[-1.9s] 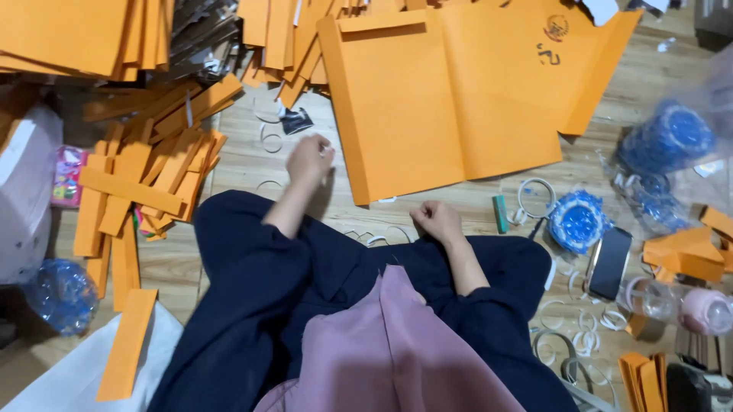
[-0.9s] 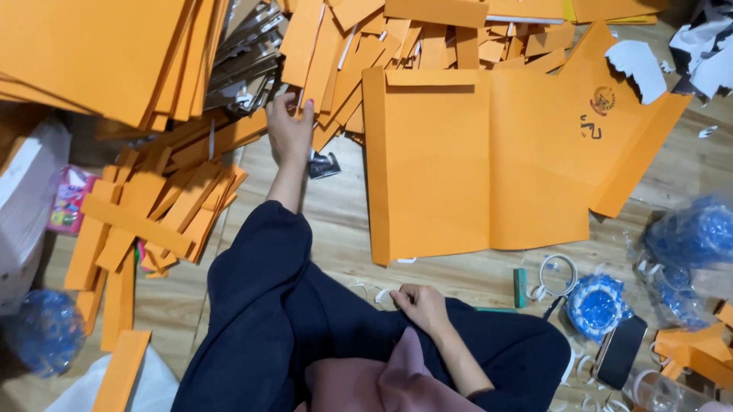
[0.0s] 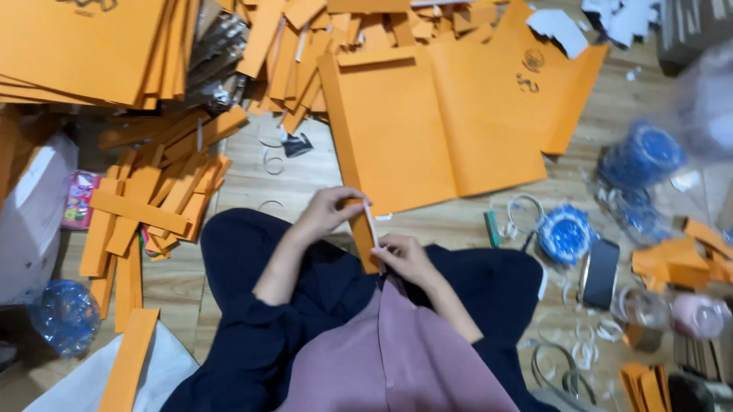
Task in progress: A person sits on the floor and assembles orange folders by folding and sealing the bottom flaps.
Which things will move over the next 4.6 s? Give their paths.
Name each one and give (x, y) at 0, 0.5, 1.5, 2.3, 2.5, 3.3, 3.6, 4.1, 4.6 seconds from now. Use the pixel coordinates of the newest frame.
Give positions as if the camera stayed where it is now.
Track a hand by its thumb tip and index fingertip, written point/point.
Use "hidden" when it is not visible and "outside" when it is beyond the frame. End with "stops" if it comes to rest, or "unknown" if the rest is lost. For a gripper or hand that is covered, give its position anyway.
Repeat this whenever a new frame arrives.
orange paper strip: (363, 236) (418, 218) (404, 226) (401, 231) (400, 230) (396, 195) (398, 203) (408, 211) (419, 194)
white tape backing strip: (371, 224) (421, 223) hidden hidden hidden (599, 246) (501, 264) (381, 251) hidden
left hand: (365, 206)/(368, 196) (377, 236)/(376, 231) (375, 234)/(372, 233) (373, 235)/(371, 234) (372, 234)/(370, 233) (358, 210)/(355, 214) (368, 221)/(365, 221) (379, 231)/(372, 233) (397, 213)/(389, 215)
right hand: (371, 254)/(371, 249) (409, 225)/(409, 232) (379, 245)/(379, 243) (375, 246)/(378, 244) (374, 244)/(378, 243) (594, 250)/(589, 253) (444, 268)/(454, 274) (385, 255)/(393, 243) (405, 219)/(410, 220)

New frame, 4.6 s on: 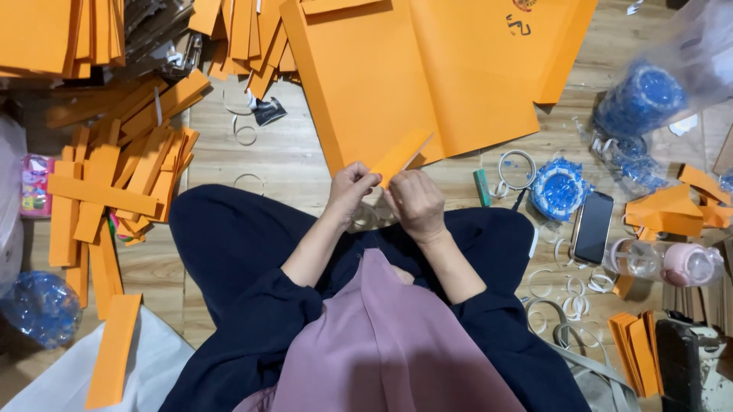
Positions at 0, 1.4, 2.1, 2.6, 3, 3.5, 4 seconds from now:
orange paper strip: (401, 154) (396, 158) (399, 160) (408, 156) (393, 159) (392, 158) (385, 161)
left hand: (380, 177)/(373, 180) (358, 174)/(352, 175) (368, 177)/(359, 175) (371, 176)/(355, 159) (340, 171)/(343, 174) (357, 178)/(358, 180) (352, 173)/(344, 173)
right hand: (386, 183)/(392, 183) (435, 152)/(437, 154) (434, 156)/(440, 150) (454, 143)/(457, 143) (434, 150)/(438, 150) (429, 153)/(433, 153) (421, 159)/(427, 156)

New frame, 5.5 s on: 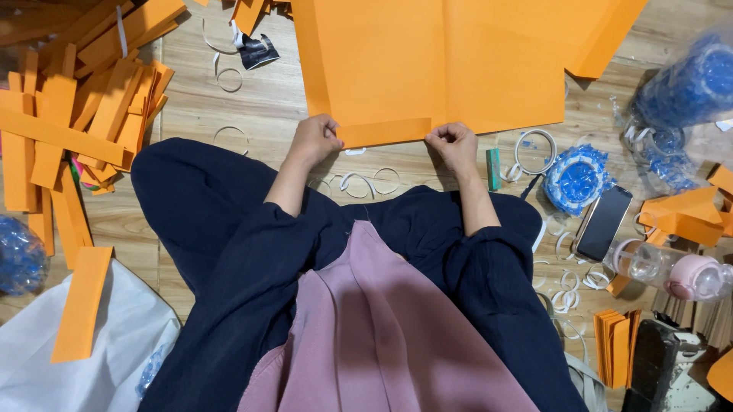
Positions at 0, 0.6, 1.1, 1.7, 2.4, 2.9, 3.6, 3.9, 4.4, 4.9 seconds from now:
left hand: (342, 147)/(338, 134) (342, 148)/(338, 138) (341, 146)/(337, 140) (340, 147)/(335, 141) (341, 147)/(336, 142) (340, 148)/(336, 141) (337, 147)/(337, 140) (337, 145)/(337, 139) (338, 146)/(336, 141) (351, 144)/(365, 121)

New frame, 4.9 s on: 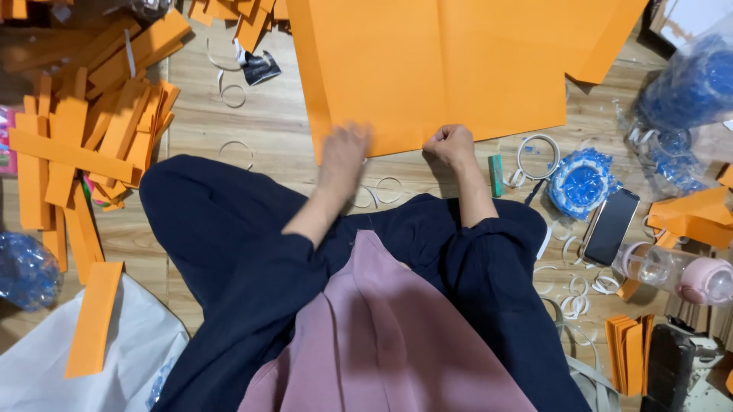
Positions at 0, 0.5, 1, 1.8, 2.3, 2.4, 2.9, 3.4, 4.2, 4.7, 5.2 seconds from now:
orange printed folder: (441, 55) (441, 55) (441, 55) (441, 55) (441, 55) (441, 55) (441, 55) (441, 55) (439, 44) (398, 78) (396, 121)
small green block tool: (496, 175) (496, 175) (496, 175) (488, 167) (428, 151) (369, 157) (438, 148) (346, 166) (361, 195) stops
left hand: (353, 155)/(365, 132) (373, 170)/(385, 154) (372, 172)/(373, 166) (342, 153)/(344, 151) (342, 150)/(341, 150) (341, 151)/(340, 151) (343, 151)/(342, 152) (345, 151)/(344, 151) (319, 119)/(299, 110) (321, 113)/(323, 107) (318, 130)/(332, 110)
right hand: (428, 147)/(432, 145) (411, 148)/(415, 138) (390, 175)/(418, 143) (485, 177)/(496, 161) (432, 149)/(433, 139) (377, 163)/(372, 154) (437, 154)/(447, 141) (350, 170)/(352, 167) (497, 128)/(490, 131) (407, 167)/(397, 162) (526, 124)/(576, 99)

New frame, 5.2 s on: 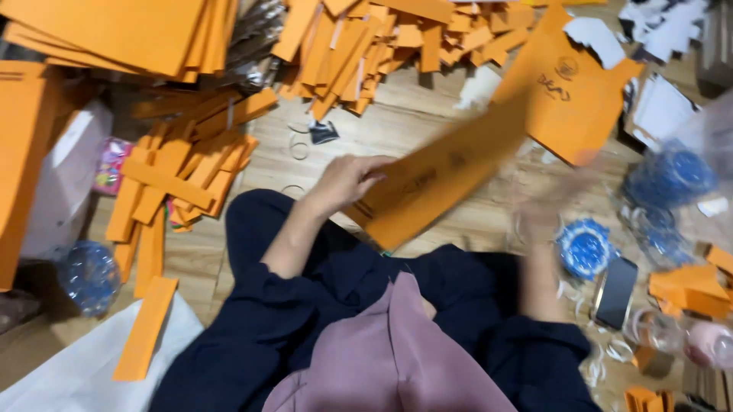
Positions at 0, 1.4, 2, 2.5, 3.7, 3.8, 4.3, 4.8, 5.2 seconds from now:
orange printed folder: (564, 89) (564, 89) (561, 34) (551, 22) (457, 133) (456, 128) (447, 149) (437, 128) (418, 129)
left hand: (382, 175)/(394, 162) (253, 112)/(227, 113) (263, 107)/(246, 103) (284, 109)/(276, 102) (377, 177)/(376, 161) (377, 176)/(371, 157) (400, 189)/(388, 183) (367, 161)/(358, 155) (343, 149)/(328, 112)
right hand: (539, 182)/(576, 166) (499, 108)/(516, 115) (496, 99)/(514, 99) (548, 92)/(543, 102) (449, 209)/(460, 209) (456, 205)/(466, 205) (380, 234)/(390, 211) (479, 216)/(484, 194) (448, 217)/(456, 184)

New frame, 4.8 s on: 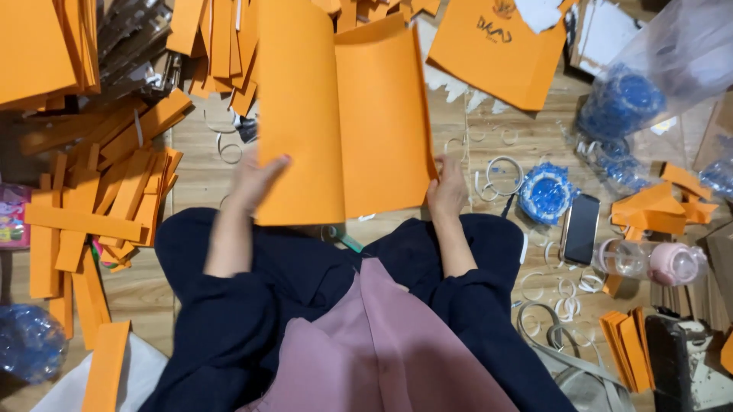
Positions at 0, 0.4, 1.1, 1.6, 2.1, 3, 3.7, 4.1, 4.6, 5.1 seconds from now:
orange printed folder: (340, 126) (325, 130) (352, 129) (345, 119) (345, 115) (350, 124) (349, 139) (352, 131) (352, 117) (334, 125)
left hand: (298, 159)/(289, 152) (271, 149)/(240, 113) (372, 216)/(399, 183) (376, 213)/(394, 188) (317, 213)/(326, 198) (380, 188)/(377, 188) (313, 171)/(281, 137) (351, 171)/(346, 168) (216, 172)/(199, 165) (212, 48)/(196, 33)
right hand: (436, 187)/(437, 163) (403, 196)/(404, 160) (394, 204)/(395, 179) (392, 173)/(396, 144) (391, 108)/(394, 87) (405, 208)/(399, 187) (389, 212)/(409, 201) (388, 201)/(399, 193) (457, 182)/(462, 179) (446, 182)/(454, 189)

